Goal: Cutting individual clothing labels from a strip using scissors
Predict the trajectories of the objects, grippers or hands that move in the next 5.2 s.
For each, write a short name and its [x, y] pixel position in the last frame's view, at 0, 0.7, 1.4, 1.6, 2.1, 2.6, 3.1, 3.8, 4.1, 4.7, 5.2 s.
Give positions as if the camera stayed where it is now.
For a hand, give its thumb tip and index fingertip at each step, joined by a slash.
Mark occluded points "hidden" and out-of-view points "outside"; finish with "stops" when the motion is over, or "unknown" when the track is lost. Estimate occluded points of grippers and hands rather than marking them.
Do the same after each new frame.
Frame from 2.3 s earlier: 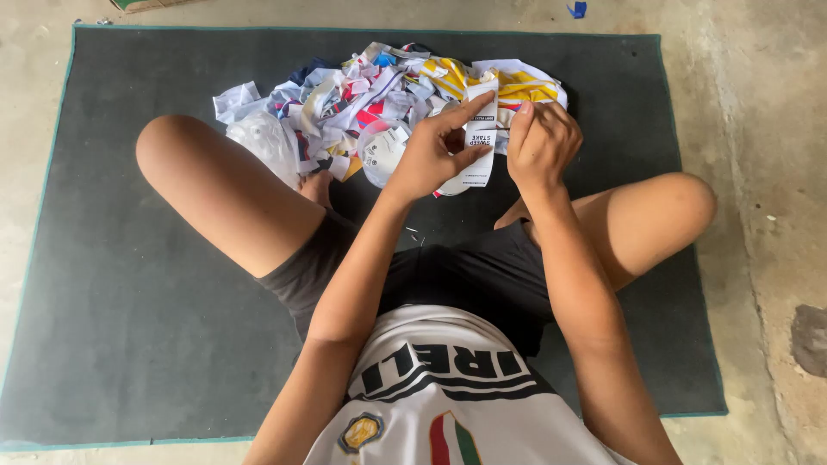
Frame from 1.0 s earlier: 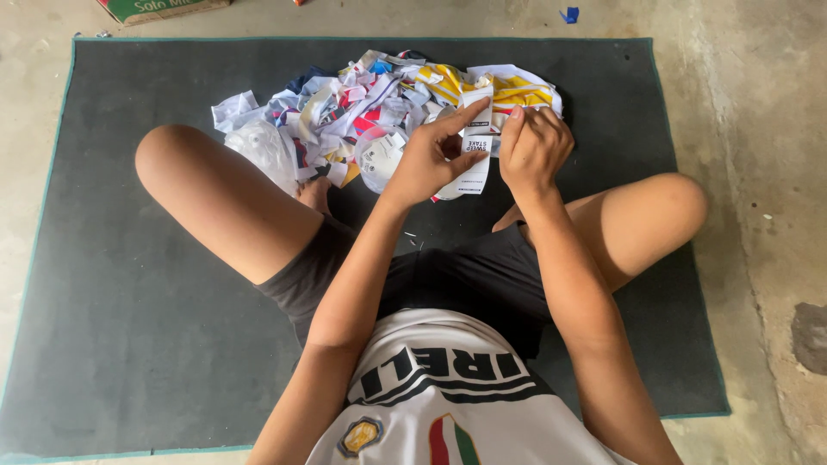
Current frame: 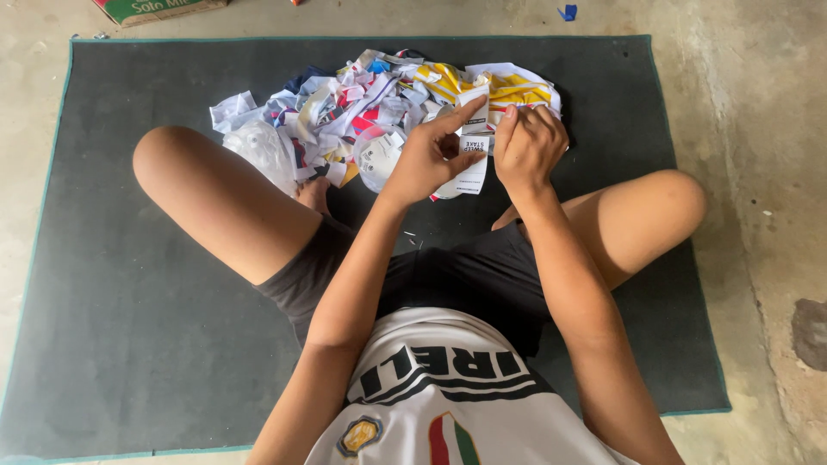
black thread snips: [498, 130] [492, 105] [503, 67] [498, 69] [476, 72] [472, 84] [477, 76] [527, 87] [519, 91] [496, 103] [489, 103]
white printed label strip: [473, 110] [460, 115] [470, 100] [465, 97] [449, 102] [440, 97] [425, 88] [454, 110] [455, 110] [465, 99] [462, 91]
white clothing label: [470, 165] [457, 169] [378, 151] [383, 156] [383, 156] hidden hidden hidden hidden hidden hidden
left hand: [485, 158]/[486, 96] [472, 160]/[469, 101] [386, 148]/[384, 150] [378, 163]/[376, 164] [374, 163]/[366, 172] [430, 85]/[436, 55] [432, 110]/[422, 62] [408, 87]/[463, 81] [463, 116]/[461, 71] [473, 126]/[471, 75] [472, 125]/[469, 75]
right hand: [513, 105]/[511, 125] [466, 116]/[480, 127] [474, 71]/[484, 83] [471, 72]/[477, 84] [450, 79]/[458, 87] [446, 95]/[464, 105] [463, 87]/[468, 88] [562, 52]/[526, 97] [546, 60]/[525, 96] [514, 73]/[511, 95] [511, 72]/[507, 96]

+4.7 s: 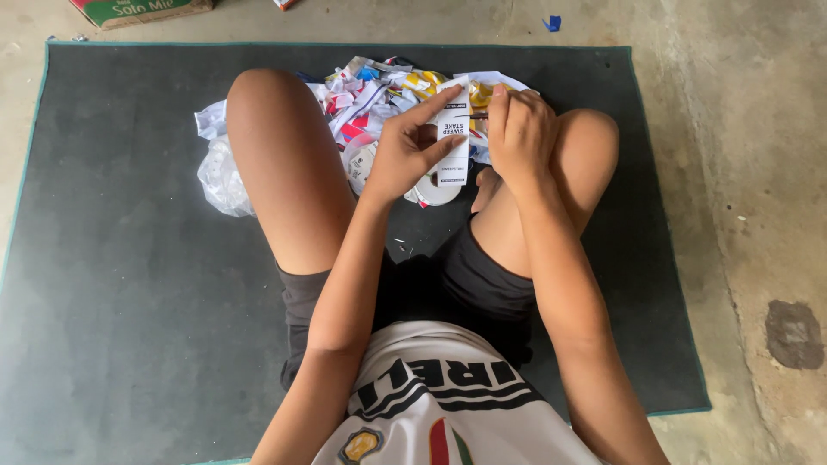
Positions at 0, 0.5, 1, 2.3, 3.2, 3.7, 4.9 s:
black thread snips: [483, 116] [477, 117] [477, 117] [478, 115] [477, 115] [477, 117] [512, 97]
white printed label strip: [454, 114] [451, 106] [451, 103] [452, 98] stops
right hand: [501, 88]/[498, 108] [498, 88]/[494, 111] [498, 87]/[496, 109] [502, 86]/[499, 111] [497, 88]/[499, 111] [495, 90]/[496, 107] [541, 69]/[493, 103]

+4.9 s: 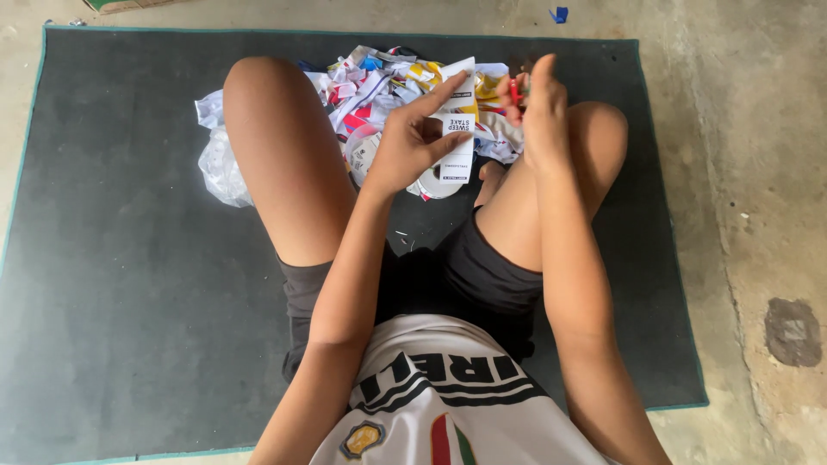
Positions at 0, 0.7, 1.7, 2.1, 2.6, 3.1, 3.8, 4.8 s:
black thread snips: [519, 88] [518, 77] [528, 88] [514, 88] [488, 126] [492, 105] [487, 104] [480, 109]
white printed label strip: [457, 85] [489, 93] [497, 97] [485, 105] [447, 113] [445, 117] [443, 120] [455, 103]
white clothing label: [456, 149] [427, 163] [382, 150] hidden hidden hidden hidden hidden
left hand: [470, 138]/[465, 75] [429, 140]/[435, 123] [363, 140]/[368, 135] [477, 130]/[466, 82] [451, 112]/[436, 57] [450, 116]/[440, 64] [452, 127]/[450, 89] [463, 132]/[464, 88]
right hand: [550, 59]/[500, 94] [493, 87]/[516, 101] [502, 96]/[519, 106] [492, 102]/[500, 111] [466, 143]/[469, 136] [473, 117]/[476, 117] [505, 79]/[491, 122] [484, 82]/[488, 114]

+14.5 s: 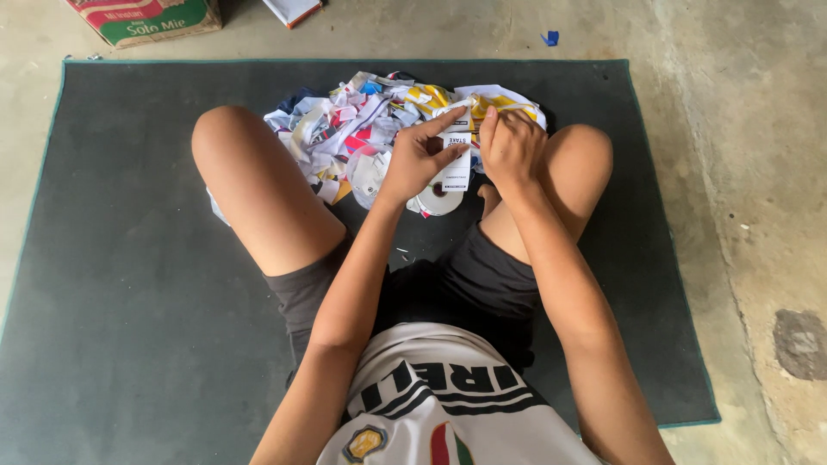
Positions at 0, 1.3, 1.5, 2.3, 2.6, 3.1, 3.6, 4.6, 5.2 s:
black thread snips: [477, 133] [477, 135] [494, 121] [572, 90] [555, 96] [530, 110] [497, 142] [499, 133] [491, 135]
white printed label strip: [457, 115] [457, 116] [444, 108] [536, 80] [521, 95] [499, 111] [461, 129] [445, 134] [459, 141]
white clothing label: [456, 163] [455, 165] [446, 160] [383, 167] [377, 173] hidden hidden hidden hidden
left hand: [463, 148]/[463, 111] [465, 150]/[465, 110] [454, 146]/[451, 104] [385, 166]/[377, 152] [368, 188]/[362, 175] [406, 155]/[407, 147] [449, 125]/[444, 84] [448, 136]/[438, 93] [465, 149]/[460, 100]
right hand: [492, 106]/[494, 134] [489, 107]/[492, 133] [503, 98]/[498, 127] [545, 83]/[554, 92] [529, 94]/[535, 100] [503, 112]/[513, 125] [471, 153]/[487, 158] [507, 107]/[487, 141] [513, 111]/[510, 138]

